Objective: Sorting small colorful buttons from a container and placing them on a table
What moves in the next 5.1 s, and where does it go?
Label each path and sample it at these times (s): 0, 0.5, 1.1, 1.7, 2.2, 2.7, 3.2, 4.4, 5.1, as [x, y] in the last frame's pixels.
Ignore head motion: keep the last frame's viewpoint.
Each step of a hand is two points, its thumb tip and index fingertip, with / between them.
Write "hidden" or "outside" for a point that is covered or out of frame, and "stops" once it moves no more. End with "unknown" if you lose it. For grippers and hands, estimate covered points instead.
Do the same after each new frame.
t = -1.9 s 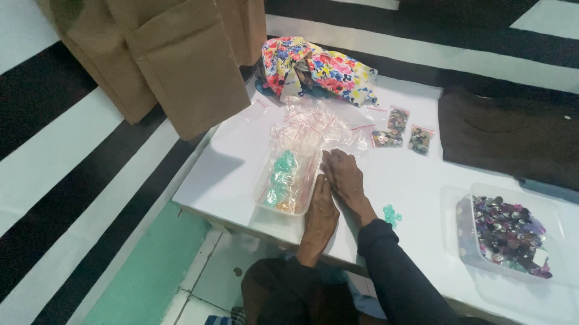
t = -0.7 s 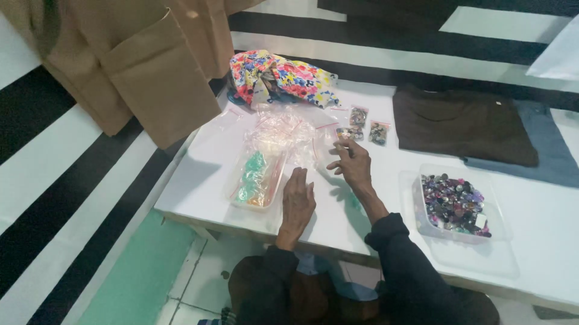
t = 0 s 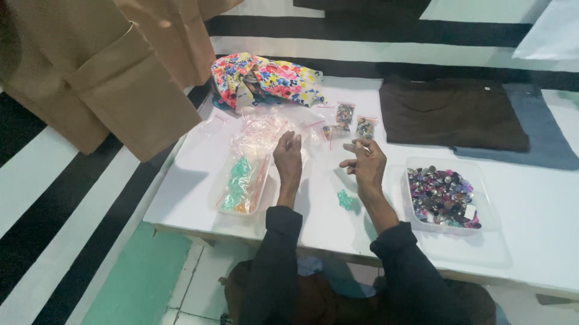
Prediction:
small clear zip bag with red seal: [338, 143] [351, 154] [366, 197] [348, 212] [340, 225] [359, 226] [344, 221] [336, 210] [308, 198]
left hand: [298, 137]/[293, 133] [300, 158]/[300, 145] [354, 204]/[352, 197] [349, 209]/[348, 211] [332, 226]/[336, 217] [351, 226]/[354, 206] [337, 230]/[343, 225] [334, 210]/[330, 203] [310, 199]/[303, 194]
right hand: [357, 143]/[353, 141] [369, 155]/[364, 152] [382, 179]/[374, 175] [355, 217]/[352, 205] [352, 231]/[344, 219] [390, 260]/[365, 230] [365, 227]/[346, 225] [352, 195]/[351, 186] [352, 196]/[348, 189]

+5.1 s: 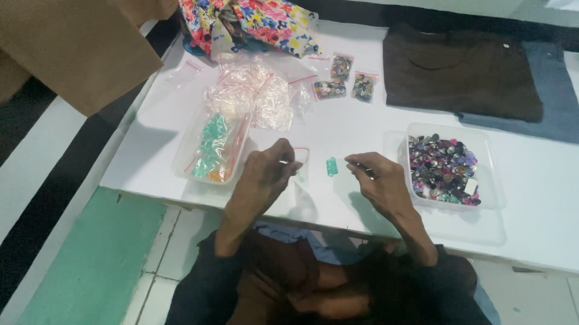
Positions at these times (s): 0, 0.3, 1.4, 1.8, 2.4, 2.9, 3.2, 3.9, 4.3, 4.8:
small clear zip bag with red seal: [299, 166] [299, 170] [319, 174] [300, 173] [314, 173] [318, 179] [314, 175] [314, 174] [314, 177] [318, 182]
bunch of teal buttons: [332, 166] [334, 163] [320, 183] [301, 182] [314, 182] [318, 187] [314, 185] [313, 185] [315, 185] [321, 192]
left hand: [302, 168]/[294, 162] [298, 171]/[290, 168] [319, 172]/[314, 167] [300, 173]/[295, 168] [314, 173]/[310, 168] [319, 173]/[315, 168] [315, 174]/[308, 168] [316, 171]/[307, 167] [317, 171]/[310, 168] [323, 179]/[308, 139]
right hand: [350, 165]/[346, 157] [329, 169]/[339, 158] [325, 158]/[323, 150] [333, 166]/[328, 157] [344, 164]/[344, 154] [321, 166]/[313, 155] [335, 153]/[328, 146] [323, 155]/[320, 145] [319, 159]/[313, 150] [332, 178]/[326, 141]

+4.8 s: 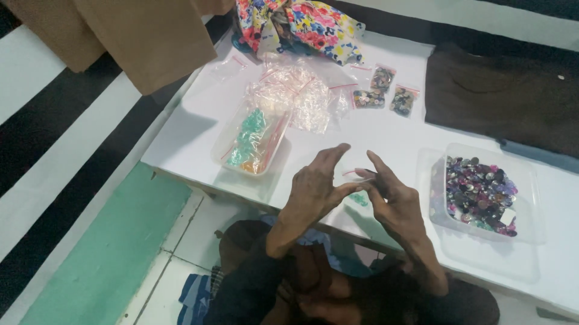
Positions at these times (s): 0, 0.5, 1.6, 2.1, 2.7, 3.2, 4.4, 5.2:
small clear zip bag with red seal: [357, 188] [352, 203] [256, 131] [255, 131] [255, 130] [252, 126] stops
bunch of teal buttons: [358, 199] [350, 214] [258, 123] [253, 120] stops
left hand: [358, 187]/[349, 145] [351, 188]/[345, 186] [239, 128]/[254, 114] [244, 136]/[250, 133] [255, 129]/[254, 123] [371, 154]/[377, 148] [470, 181]/[467, 182] [455, 175]/[463, 171]
right hand: [368, 186]/[369, 150] [361, 183]/[354, 183] [261, 153]/[260, 147] [264, 152]/[260, 148] [271, 153]/[269, 132] [433, 161]/[432, 148] [481, 184]/[477, 176] [469, 189]/[462, 180]

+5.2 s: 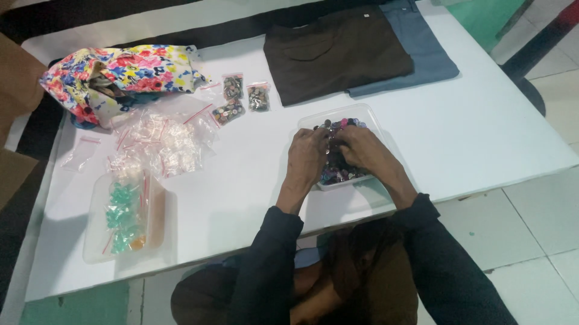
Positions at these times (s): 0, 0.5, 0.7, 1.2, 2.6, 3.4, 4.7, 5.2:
left hand: [323, 142]/[328, 135] [324, 145]/[334, 137] [320, 148]/[327, 150] [325, 143]/[331, 140] [325, 140]/[325, 137] [244, 179]/[239, 174] [272, 183]/[270, 174] [310, 147]/[318, 147]
right hand: [340, 147]/[334, 141] [339, 139]/[332, 134] [337, 145]/[332, 140] [342, 143]/[334, 139] [335, 139]/[330, 125] [251, 180]/[256, 174] [307, 171]/[306, 169] [330, 149]/[330, 144]

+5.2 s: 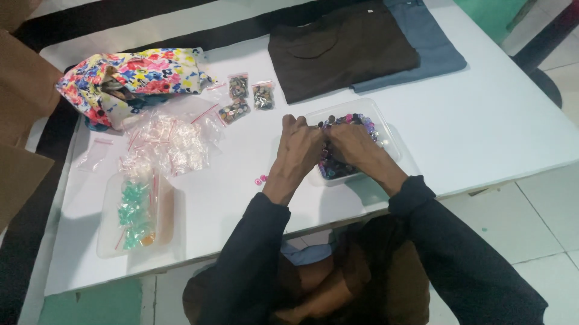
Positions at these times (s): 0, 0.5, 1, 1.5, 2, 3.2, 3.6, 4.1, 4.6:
left hand: [311, 142]/[320, 141] [320, 138]/[321, 138] [319, 135]/[319, 132] [327, 129]/[331, 122] [317, 134]/[318, 126] [258, 193]/[251, 183] [304, 153]/[307, 152] [313, 141]/[321, 137] [316, 138]/[328, 133]
right hand: [333, 144]/[333, 140] [340, 140]/[332, 136] [330, 154]/[329, 153] [334, 124]/[331, 126] [320, 127]/[321, 127] [256, 189]/[254, 179] [325, 147]/[324, 146] [338, 146]/[335, 144] [340, 133]/[337, 125]

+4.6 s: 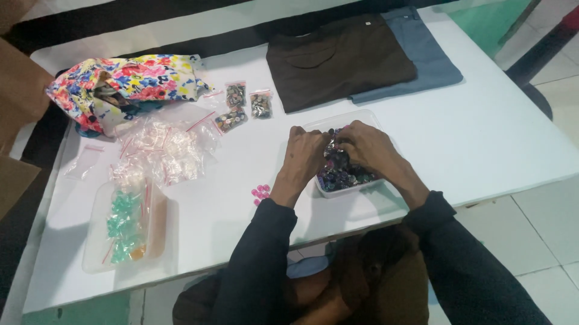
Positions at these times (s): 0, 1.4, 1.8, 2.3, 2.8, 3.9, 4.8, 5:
bunch of pink buttons: [261, 193] [261, 193] [261, 193] [261, 193] [261, 193] [257, 195] [247, 204] [247, 204]
left hand: [316, 151]/[328, 146] [321, 140]/[328, 137] [320, 141]/[327, 135] [324, 146]/[327, 144] [330, 140]/[331, 133] [255, 207]/[246, 197] [188, 211]/[186, 201] [177, 211]/[181, 206]
right hand: [340, 146]/[337, 138] [342, 136]/[338, 128] [342, 132]/[336, 126] [340, 136]/[334, 127] [337, 134]/[332, 127] [257, 207]/[263, 181] [202, 187]/[193, 176] [186, 183]/[188, 162]

